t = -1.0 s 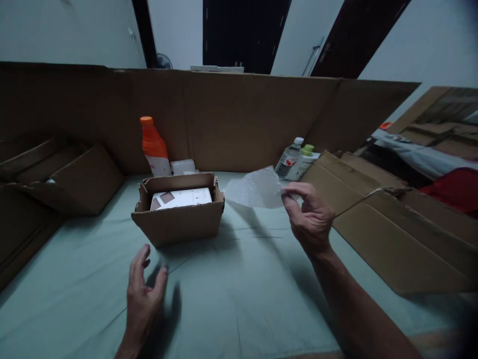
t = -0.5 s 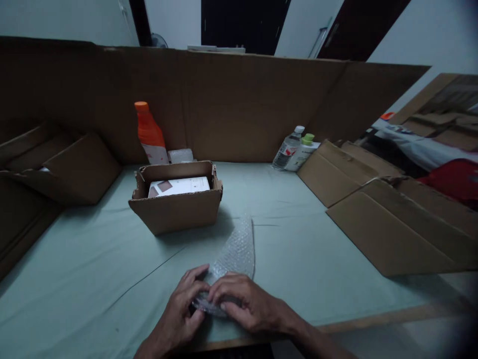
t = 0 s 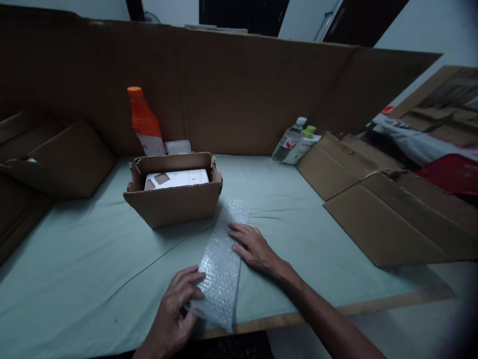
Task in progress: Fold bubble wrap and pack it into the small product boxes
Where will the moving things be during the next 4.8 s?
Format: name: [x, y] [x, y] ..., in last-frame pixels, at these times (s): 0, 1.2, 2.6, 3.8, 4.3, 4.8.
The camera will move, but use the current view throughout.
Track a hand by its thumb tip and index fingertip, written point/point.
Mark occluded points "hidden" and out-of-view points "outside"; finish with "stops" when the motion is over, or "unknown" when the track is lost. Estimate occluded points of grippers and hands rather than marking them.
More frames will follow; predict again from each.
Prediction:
clear bubble wrap sheet: [223, 261] [227, 262] [228, 235] stops
left hand: [195, 300]/[203, 301] [198, 307]/[211, 304] [212, 269]/[216, 272] [215, 265]/[224, 262] [217, 255]/[222, 251] [215, 251]/[220, 250]
right hand: [235, 246]/[228, 234] [246, 218]/[245, 209] [236, 243]/[227, 236] [230, 270]/[228, 253] [232, 257]/[227, 249] [230, 264]/[226, 251]

